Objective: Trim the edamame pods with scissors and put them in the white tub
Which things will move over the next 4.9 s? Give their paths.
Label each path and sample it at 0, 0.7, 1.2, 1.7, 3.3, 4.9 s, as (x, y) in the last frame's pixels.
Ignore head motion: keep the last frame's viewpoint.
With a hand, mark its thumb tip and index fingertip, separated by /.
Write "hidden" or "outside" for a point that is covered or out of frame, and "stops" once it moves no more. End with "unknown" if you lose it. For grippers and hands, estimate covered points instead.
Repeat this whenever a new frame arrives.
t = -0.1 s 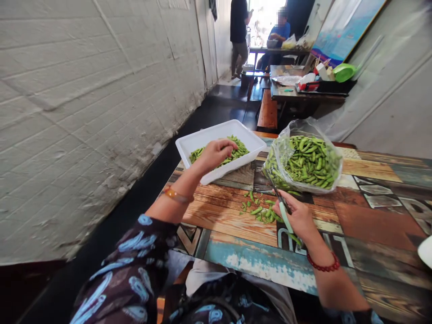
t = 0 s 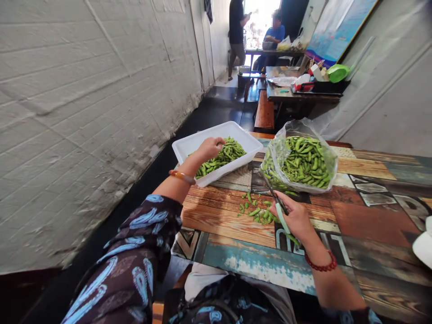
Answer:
scissors with pale green handles: (277, 200) (278, 200) (280, 198) (279, 198) (284, 195) hidden
white plastic tub: (217, 154) (217, 163) (214, 164) (213, 163) (216, 163) (216, 163)
left hand: (223, 148)/(227, 145) (229, 166)/(232, 164) (230, 150)/(230, 150) (231, 149)/(230, 149) unknown

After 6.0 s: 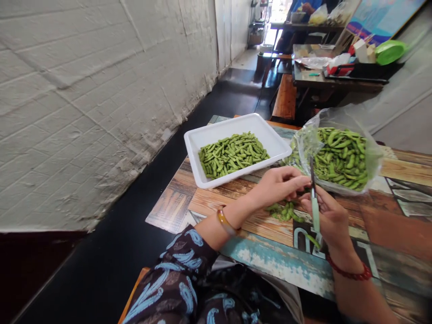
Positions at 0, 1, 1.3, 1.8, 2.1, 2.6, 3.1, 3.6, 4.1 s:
scissors with pale green handles: (314, 193) (301, 193) (298, 193) (296, 194) (296, 195) (303, 194) (296, 194) (298, 195) (302, 194)
small handful of edamame pods: (302, 190) (281, 172) (281, 175) (282, 179) (281, 179) (285, 179) (283, 182) (284, 181) (287, 182)
left hand: (310, 183)/(299, 190) (284, 174)/(280, 172) (287, 177)/(281, 174) (291, 181)/(284, 179) (292, 181)/(283, 179) (291, 179)/(290, 176) (294, 186)/(291, 187) (295, 187)/(295, 187) (290, 184)/(288, 185)
right hand: (299, 200)/(303, 183) (291, 202)/(296, 183) (288, 203)/(294, 185) (286, 204)/(293, 185) (286, 204)/(292, 187) (292, 201)/(297, 184) (288, 204)/(292, 186) (289, 206)/(294, 186) (293, 201)/(297, 184)

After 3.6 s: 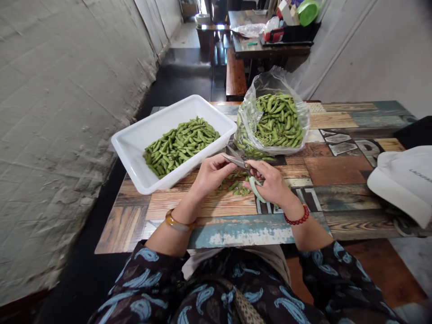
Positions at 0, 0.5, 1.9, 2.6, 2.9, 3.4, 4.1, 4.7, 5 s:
scissors with pale green handles: (249, 171) (253, 168) (251, 172) (250, 176) (249, 175) (252, 174) (250, 172) (256, 170) (258, 164)
left hand: (239, 165)/(242, 165) (236, 164)/(236, 164) (238, 165)/(232, 170) (236, 166)/(231, 172) (236, 166)/(231, 172) (236, 165)/(230, 168) (238, 162)/(232, 164) (238, 165)/(238, 165) (204, 139)/(204, 146)
right hand: (244, 183)/(244, 163) (247, 178)/(248, 161) (246, 184)/(244, 166) (245, 189)/(241, 171) (245, 189)/(241, 171) (246, 184)/(241, 169) (245, 184)/(243, 167) (248, 179)/(245, 162) (251, 176)/(248, 160)

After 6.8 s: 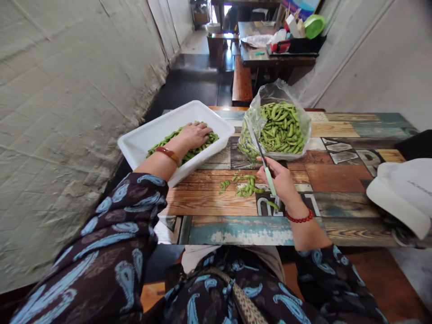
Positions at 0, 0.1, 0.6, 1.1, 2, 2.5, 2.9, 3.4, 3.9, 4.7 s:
scissors with pale green handles: (265, 165) (266, 164) (270, 162) (269, 162) (253, 172) (252, 175) (259, 170) (252, 173) stops
left hand: (209, 139)/(212, 132) (207, 133)/(209, 128) (253, 173)/(253, 176) (240, 177)/(247, 174) (243, 166)/(241, 166) (243, 167)/(241, 170) (240, 164)/(236, 164) (238, 162)/(237, 160) (243, 165)/(241, 165) (243, 165)/(241, 165)
right hand: (257, 173)/(256, 159) (258, 171)/(258, 158) (262, 168)/(262, 155) (260, 170)/(260, 156) (248, 183)/(247, 166) (248, 186)/(247, 169) (251, 178)/(252, 163) (246, 185)/(246, 167) stops

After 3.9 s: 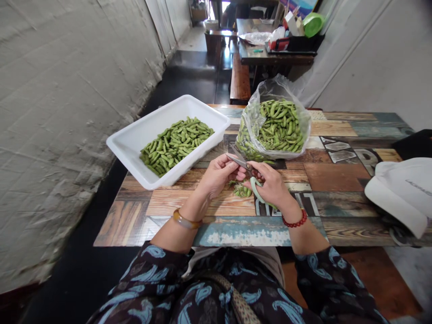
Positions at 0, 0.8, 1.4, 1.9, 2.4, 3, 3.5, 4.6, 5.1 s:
scissors with pale green handles: (250, 172) (250, 172) (263, 162) (262, 163) (253, 169) (253, 172) (257, 168) (252, 170) (253, 171)
small handful of edamame pods: (234, 166) (233, 165) (240, 171) (245, 166) (235, 163) (233, 163) (231, 160) stops
left hand: (241, 163)/(239, 163) (241, 163)/(239, 164) (246, 176)/(245, 178) (252, 172)/(246, 173) (244, 161)/(241, 166) (243, 162)/(243, 167) (238, 159)/(230, 161) stops
right hand: (244, 184)/(246, 164) (246, 184)/(246, 164) (256, 170)/(258, 154) (254, 171)/(256, 155) (248, 181)/(248, 163) (246, 183)/(247, 165) (250, 176)/(250, 161) (247, 182)/(247, 164) (246, 181)/(247, 166)

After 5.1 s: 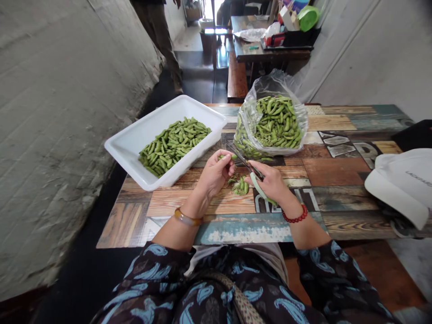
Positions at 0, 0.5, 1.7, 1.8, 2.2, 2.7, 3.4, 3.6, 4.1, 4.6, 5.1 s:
left hand: (234, 156)/(230, 158) (251, 180)/(246, 183) (236, 158)/(237, 158) (236, 158)/(236, 158) (236, 160)/(237, 160) (235, 161)/(236, 161) (241, 166)/(241, 166) (232, 156)/(230, 157) (230, 165)/(240, 154) (237, 158)/(240, 160) (239, 163)/(239, 167)
right hand: (244, 179)/(244, 163) (248, 172)/(250, 156) (246, 178)/(246, 161) (245, 179)/(246, 161) (245, 182)/(244, 162) (245, 182)/(245, 163) (247, 176)/(248, 160) (249, 172)/(250, 157) (248, 173)/(250, 157) (246, 177)/(247, 160) (245, 180)/(245, 163)

